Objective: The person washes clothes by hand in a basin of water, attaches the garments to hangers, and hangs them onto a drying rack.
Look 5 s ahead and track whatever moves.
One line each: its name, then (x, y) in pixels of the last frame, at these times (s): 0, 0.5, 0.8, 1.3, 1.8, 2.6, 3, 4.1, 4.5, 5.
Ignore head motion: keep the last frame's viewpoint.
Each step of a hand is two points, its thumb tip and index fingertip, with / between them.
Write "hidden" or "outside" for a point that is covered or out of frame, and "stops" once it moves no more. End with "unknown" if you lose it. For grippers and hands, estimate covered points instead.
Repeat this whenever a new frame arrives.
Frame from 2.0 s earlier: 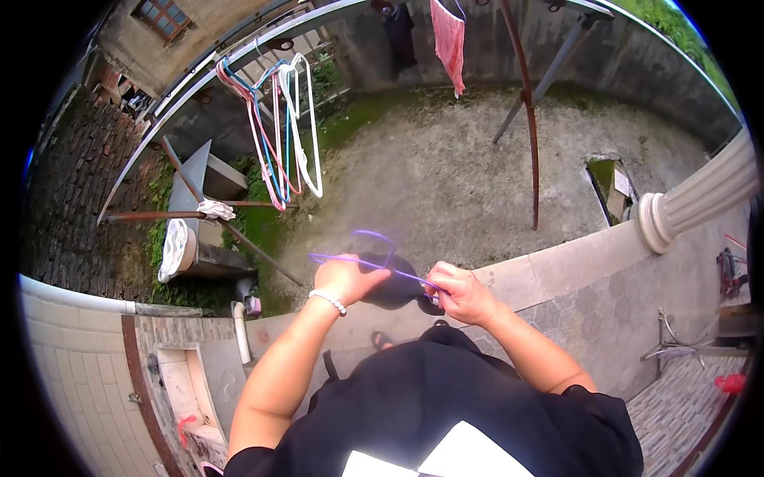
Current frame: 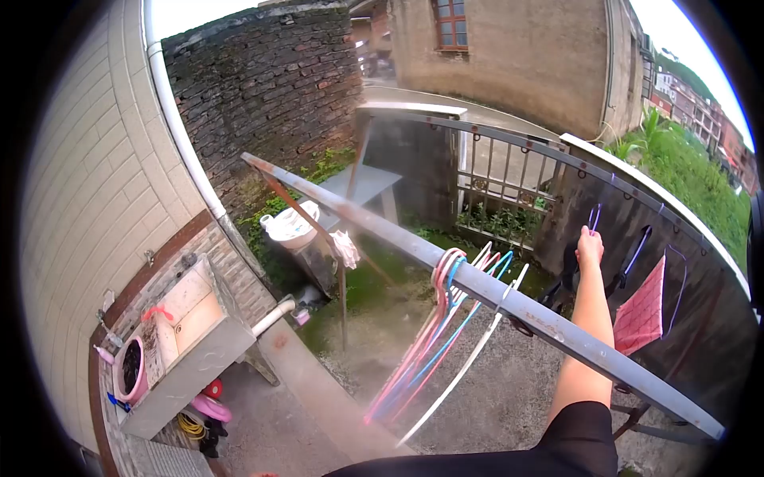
black shirt: (130, 364) (130, 364) (130, 364) (130, 364) (129, 369) (128, 366) (132, 374) (101, 347) (93, 339) (78, 326)
left hand: outside/(278, 474) (271, 466)/(271, 462) (238, 473)/(240, 473) outside (146, 448)/(148, 448) (120, 371)/(118, 366) (126, 380)/(129, 380) (90, 343)/(92, 341) (69, 326)/(70, 324) (63, 304)/(63, 299)
right hand: (584, 225)/(587, 231) (588, 277)/(591, 273) (363, 414)/(371, 406) (207, 381)/(210, 379) (129, 369)/(124, 351) (123, 367)/(128, 366) (129, 368)/(134, 362) (94, 324)/(96, 324) (100, 324)/(101, 323) (65, 311)/(65, 302)

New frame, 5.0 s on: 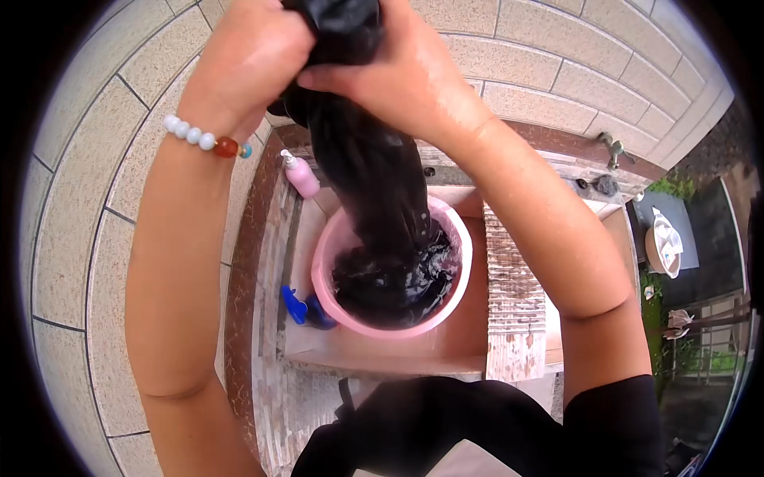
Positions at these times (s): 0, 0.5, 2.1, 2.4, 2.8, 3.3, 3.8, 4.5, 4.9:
black shirt: (370, 167) (386, 269) (391, 280) (397, 267) (398, 244) (390, 253) (397, 243) (397, 258) (403, 267)
left hand: (329, 13)/outside (350, 303)/(337, 271) (392, 260)/(392, 254) (387, 245)/(397, 239) (352, 228)/(366, 218) (365, 258)/(351, 231) (361, 234)/(385, 232) (356, 237)/(357, 236) (392, 261)/(379, 238)
right hand: (317, 55)/(345, 15) (392, 226)/(382, 203) (414, 260)/(416, 243) (419, 235)/(419, 234) (353, 275)/(350, 251) (413, 243)/(419, 206) (403, 240)/(405, 221) (410, 237)/(414, 208) (418, 277)/(420, 233)

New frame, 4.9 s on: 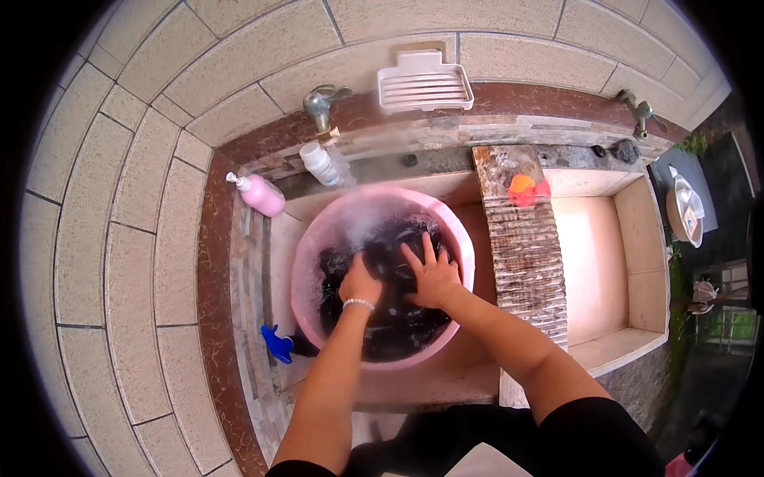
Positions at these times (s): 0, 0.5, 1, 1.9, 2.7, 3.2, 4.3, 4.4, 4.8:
black shirt: (388, 292) (392, 295) (357, 261) (379, 308) (368, 321) (334, 315) (324, 327) (319, 340) (352, 324)
left hand: (378, 280)/(359, 254) (387, 273)/(376, 260) (333, 280)/(325, 258) (330, 312)/(362, 284) (366, 295)/(367, 273) (298, 307)/(287, 297) (272, 310)/(291, 293) (283, 307)/(299, 285) (350, 273)/(371, 273)
right hand: (409, 298)/(406, 244) (415, 281)/(421, 247) (422, 247)/(407, 284) (388, 320)/(363, 297) (383, 344)/(379, 335) (341, 116)/(345, 92) (334, 333)/(326, 298) (342, 371)/(317, 339) (376, 397)/(350, 396)

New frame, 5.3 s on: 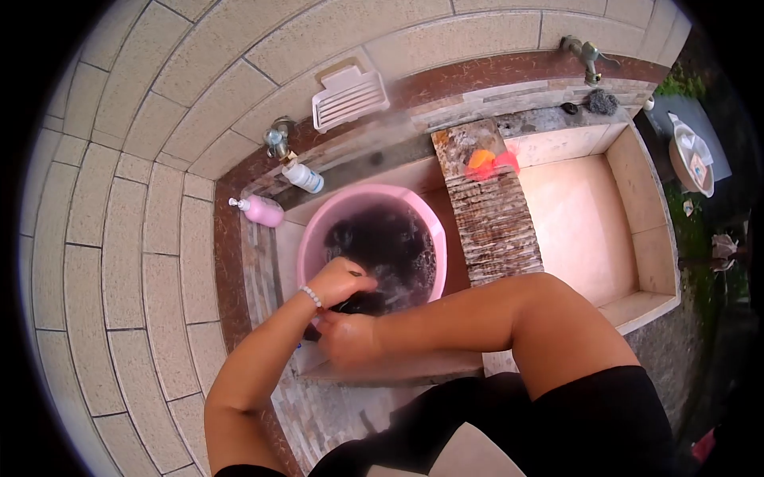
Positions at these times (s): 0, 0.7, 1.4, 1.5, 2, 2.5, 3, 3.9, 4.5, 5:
black shirt: (332, 309) (326, 350) (424, 462) outside hidden hidden hidden hidden hidden (652, 476)
left hand: (373, 284)/(367, 288) (359, 347)/(355, 348) (440, 427)/(470, 403) outside/(530, 469) outside unknown
right hand: (350, 361)/(343, 353) (338, 393)/(335, 388) outside outside/(583, 467) unknown

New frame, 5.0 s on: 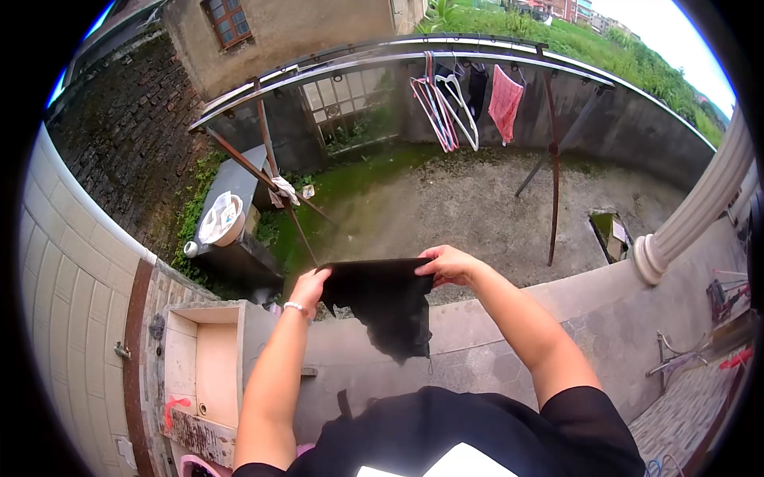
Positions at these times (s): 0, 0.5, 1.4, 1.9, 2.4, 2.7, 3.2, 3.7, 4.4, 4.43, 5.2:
black shirt: (382, 298) (397, 283) (346, 212) (369, 214) (374, 230) (369, 230) (384, 224) (415, 204) (459, 187) (461, 188) (471, 220)
blue hanger: (437, 112) (437, 112) (437, 112) (437, 112) (436, 101) (445, 92) (464, 117) (529, 213) (463, 199) (465, 199) (462, 206)
white hanger: (458, 110) (458, 110) (451, 91) (457, 109) stops
left hand: (327, 268)/(333, 268) (355, 252)/(377, 258) (339, 205)/(355, 206) (354, 200)/(372, 202) (355, 215)/(374, 215) (356, 216)/(375, 217) (372, 211)/(389, 213) (405, 186)/(412, 186) (452, 186)/(448, 174) (454, 185)/(450, 177) (471, 190)/(453, 185)
right hand: (417, 272)/(413, 269) (418, 228)/(427, 231) (456, 96)/(456, 99) (427, 113)/(426, 116) (427, 112)/(423, 112) (434, 108)/(435, 103) (472, 128)/(478, 116) (578, 240)/(569, 220) (535, 216)/(519, 198) (540, 214)/(522, 199) (509, 229)/(508, 224)

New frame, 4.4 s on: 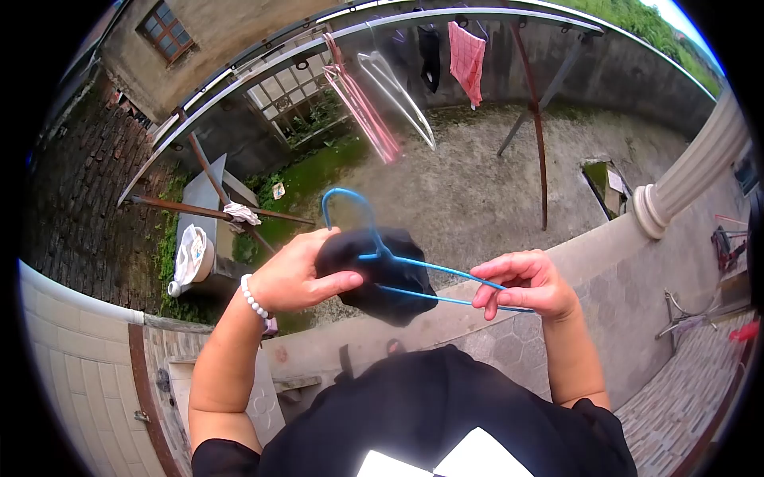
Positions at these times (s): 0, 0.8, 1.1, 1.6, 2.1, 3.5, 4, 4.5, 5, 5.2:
black shirt: (376, 273) (410, 287) (424, 266) (453, 255) (461, 264) (469, 247) (476, 258) (478, 266) (472, 242) (478, 234)
blue hanger: (394, 270) (406, 257) (394, 238) (414, 229) (412, 230) (469, 212) (484, 238) (465, 245) (422, 174) (419, 152)
left hand: (362, 276)/(359, 257) (390, 277)/(366, 268) (377, 253)/(348, 251) (400, 248)/(403, 225) (387, 237)/(388, 220) (408, 229)/(412, 202) (411, 246)/(408, 234) (393, 246)/(389, 239) (358, 197)/(350, 189) (349, 176)/(341, 168)
right hand: (502, 299)/(476, 272) (474, 264)/(474, 257) (505, 242)/(510, 236) (536, 216)/(541, 215) (548, 255)/(558, 238) (553, 227)/(559, 206) (547, 225)/(538, 216) (539, 209)/(536, 213) (573, 232)/(569, 215) (593, 220)/(596, 214)

